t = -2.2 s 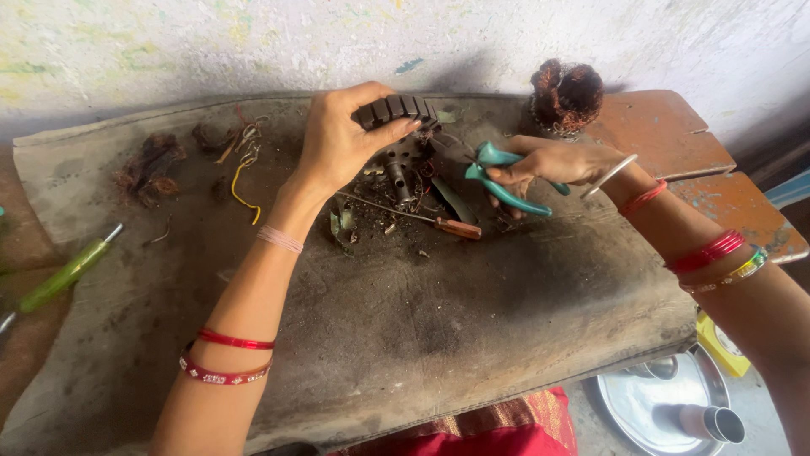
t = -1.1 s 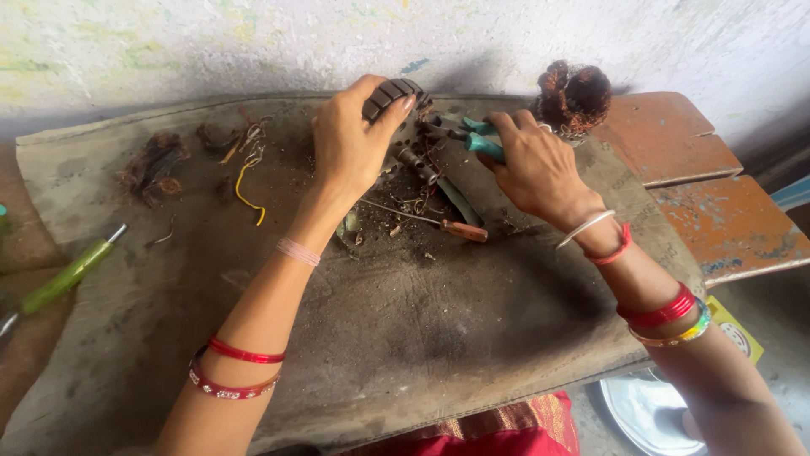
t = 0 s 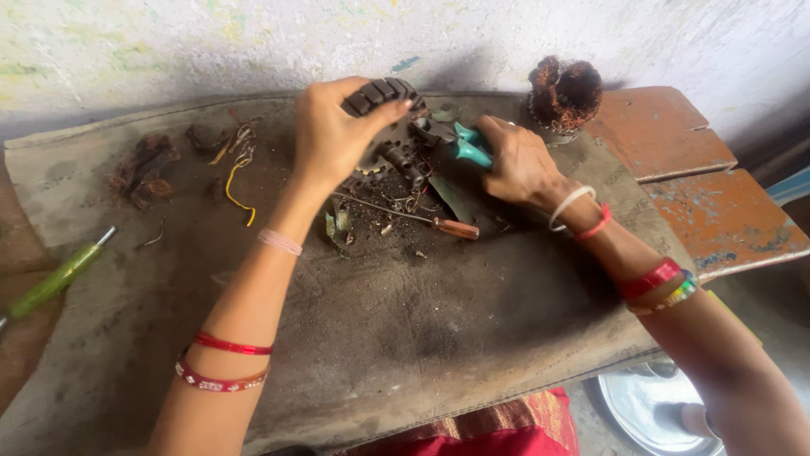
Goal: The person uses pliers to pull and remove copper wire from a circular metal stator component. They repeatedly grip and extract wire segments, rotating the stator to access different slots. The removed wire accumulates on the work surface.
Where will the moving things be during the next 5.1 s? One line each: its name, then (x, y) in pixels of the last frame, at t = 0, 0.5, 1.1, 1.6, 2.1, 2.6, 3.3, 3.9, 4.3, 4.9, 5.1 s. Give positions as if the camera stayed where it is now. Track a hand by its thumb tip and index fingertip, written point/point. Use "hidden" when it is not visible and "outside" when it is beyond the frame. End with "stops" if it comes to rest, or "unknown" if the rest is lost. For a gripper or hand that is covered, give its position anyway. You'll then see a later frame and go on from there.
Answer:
round slotted metal stator: (385, 124) (364, 129) (364, 119) (373, 117) (379, 118) (388, 121) stops
teal-handled pliers: (466, 143) (458, 127) (454, 117) (466, 133) (469, 125) (483, 132) (477, 135) (474, 134) (471, 135) (475, 137) (481, 144)
left hand: (402, 103)/(394, 104) (371, 110)/(362, 96) (376, 109)/(352, 83) (395, 117)/(377, 79) (386, 110)/(373, 84) (399, 117)/(390, 87) (395, 110)/(383, 82) (393, 111)/(382, 83) (396, 112)/(381, 84) (398, 114)/(382, 87) (401, 114)/(389, 87)
right hand: (492, 163)/(476, 139) (465, 132)/(474, 99) (457, 120)/(485, 103) (475, 148)/(465, 120) (476, 147)/(474, 97) (510, 150)/(502, 104) (515, 159)/(517, 121) (517, 157)/(523, 117) (515, 154)/(521, 118) (488, 146)/(514, 143) (493, 150)/(514, 151)

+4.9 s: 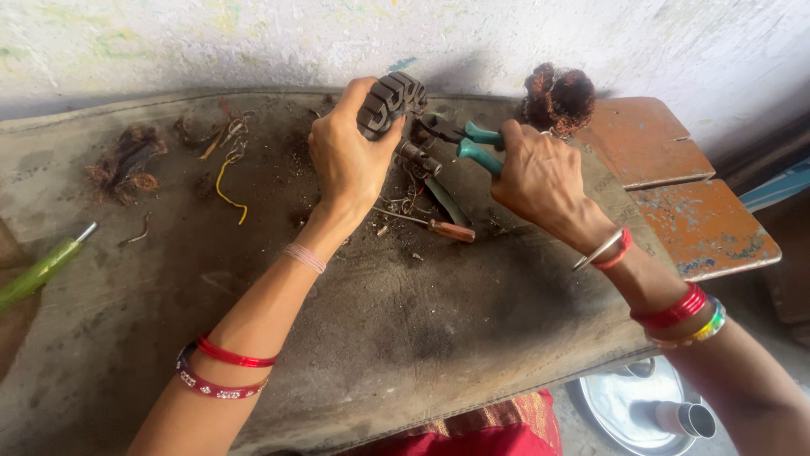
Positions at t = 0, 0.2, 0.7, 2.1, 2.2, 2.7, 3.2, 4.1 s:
round slotted metal stator: (389, 122) (391, 126) (393, 131) (364, 124) (364, 124) (377, 122) (378, 120) (389, 123)
teal-handled pliers: (475, 142) (480, 149) (489, 166) (481, 138) (479, 133) (471, 127) (461, 133) (473, 136)
left hand: (399, 117)/(384, 89) (402, 118)/(392, 90) (403, 130)/(395, 100) (372, 108)/(356, 84) (372, 107)/(356, 85) (384, 111)/(371, 93) (389, 120)/(375, 91) (402, 123)/(385, 93)
right hand: (488, 152)/(513, 150) (493, 156)/(512, 157) (491, 181)/(492, 193) (510, 162)/(509, 128) (512, 156)/(509, 115) (511, 148)/(511, 119) (491, 152)/(505, 134) (489, 145)/(508, 142)

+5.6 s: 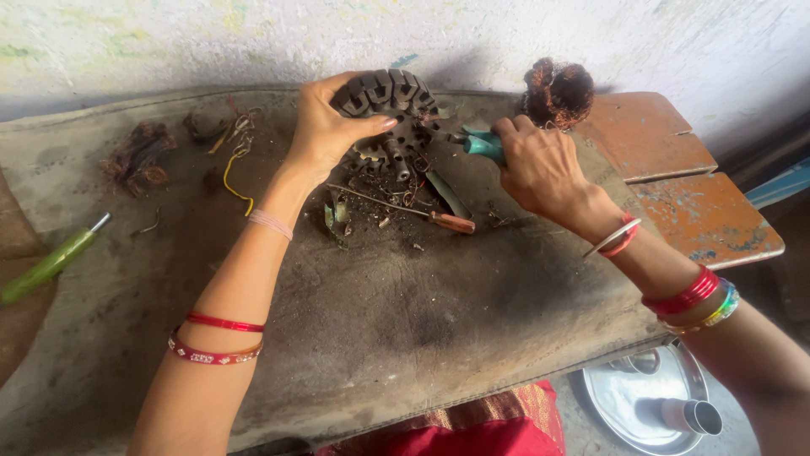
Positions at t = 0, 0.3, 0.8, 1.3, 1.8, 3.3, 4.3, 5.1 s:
teal-handled pliers: (481, 144) (479, 132) (488, 134) (484, 139) (488, 138) (490, 163) (481, 137) (486, 136)
right hand: (511, 156)/(507, 130) (513, 151)/(503, 103) (523, 151)/(524, 120) (513, 155)/(518, 139) (514, 147)/(529, 137) (498, 178)/(495, 193) (500, 159)/(511, 131) (513, 148)/(515, 125)

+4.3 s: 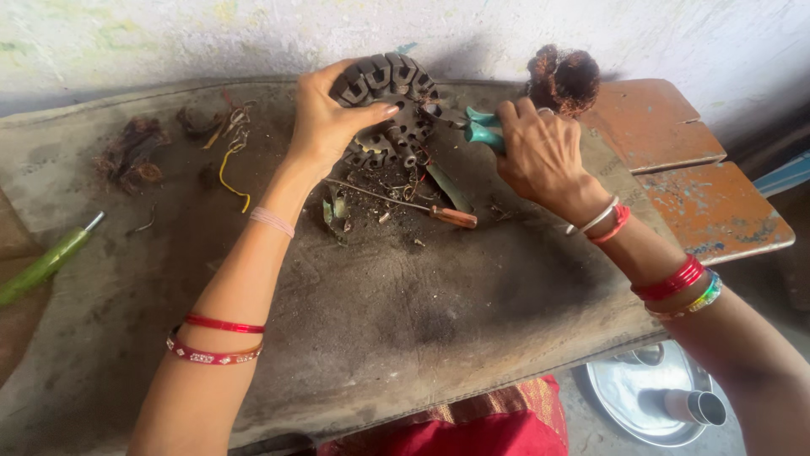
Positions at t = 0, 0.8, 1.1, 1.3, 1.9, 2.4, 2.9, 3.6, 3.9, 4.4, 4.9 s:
teal-handled pliers: (481, 127) (486, 126) (484, 124) (484, 124) (486, 127) (490, 137) (521, 147) (479, 130) stops
left hand: (393, 110)/(385, 71) (399, 114)/(393, 74) (398, 113)/(394, 76) (398, 114)/(395, 75) (400, 114)/(394, 77) (402, 119)/(400, 79) (393, 120)/(392, 79) (395, 104)/(386, 71) (398, 109)/(382, 77) (402, 110)/(390, 77) (373, 118)/(372, 79)
right hand: (500, 150)/(512, 121) (514, 139)/(516, 115) (511, 127)/(523, 107) (499, 125)/(524, 108) (510, 126)/(529, 124) (501, 149)/(514, 142) (520, 156)/(497, 165) (487, 148)/(498, 123) (476, 149)/(495, 117) (481, 130)/(501, 120) (498, 131)/(503, 97)

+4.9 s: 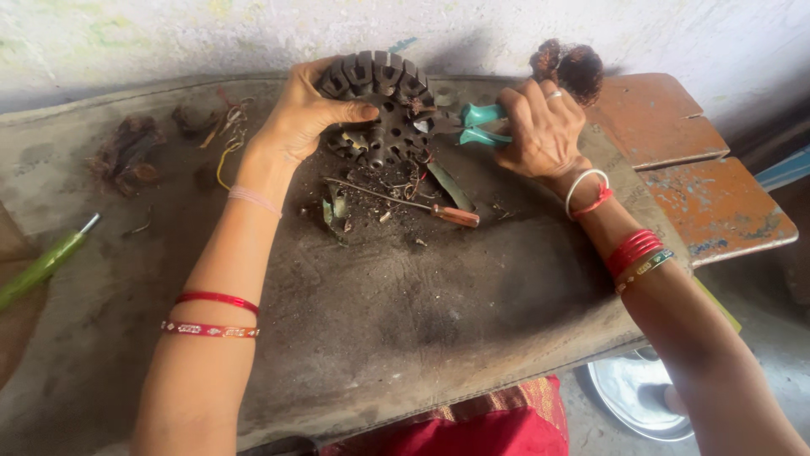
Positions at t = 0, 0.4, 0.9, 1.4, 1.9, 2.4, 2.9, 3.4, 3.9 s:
round slotted metal stator: (376, 109) (379, 104) (369, 106) (388, 109) (389, 109) (389, 105) (394, 105) (399, 107) (427, 123)
teal-handled pliers: (477, 125) (477, 119) (497, 129) (483, 128) (475, 129) (452, 140) (458, 145) (466, 139) (492, 149)
left hand: (373, 116)/(371, 77) (387, 96)/(375, 67) (377, 97)/(366, 75) (402, 108)/(387, 74) (402, 109)/(388, 74) (404, 109)/(388, 74) (409, 111)/(395, 74) (411, 114)/(397, 77) (432, 137)/(422, 88)
right hand: (499, 129)/(504, 94) (502, 126)/(511, 95) (495, 145)/(518, 126) (505, 145)/(519, 126) (491, 154)/(517, 122) (463, 164)/(479, 119) (481, 179)/(483, 138) (499, 172)/(499, 143) (513, 173)/(520, 173)

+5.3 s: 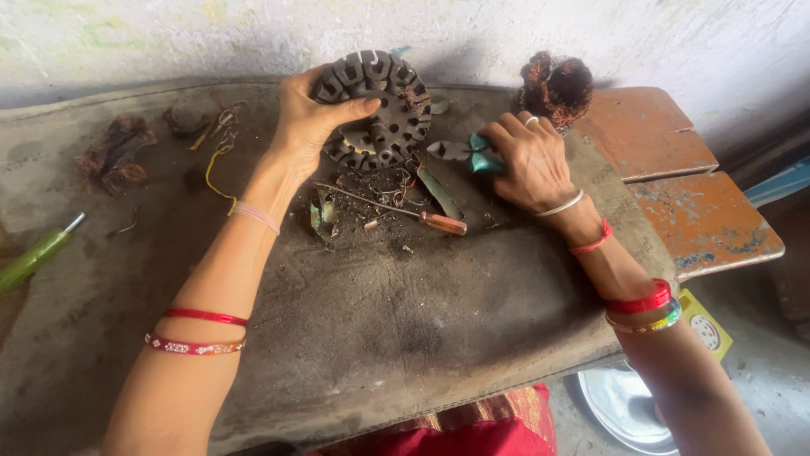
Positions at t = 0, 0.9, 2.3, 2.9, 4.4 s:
round slotted metal stator: (372, 110) (354, 126) (383, 158) (378, 144) (389, 148)
teal-handled pliers: (481, 153) (505, 162) (505, 162) (505, 162) hidden
left hand: (376, 109)/(363, 88) (346, 112)/(339, 100) (403, 172)/(381, 101) (374, 114)/(367, 100) (373, 200)/(363, 113)
right hand: (491, 165)/(488, 138) (421, 102)/(416, 80) (442, 99)/(438, 97) (424, 137)/(439, 139) (460, 170)/(450, 166)

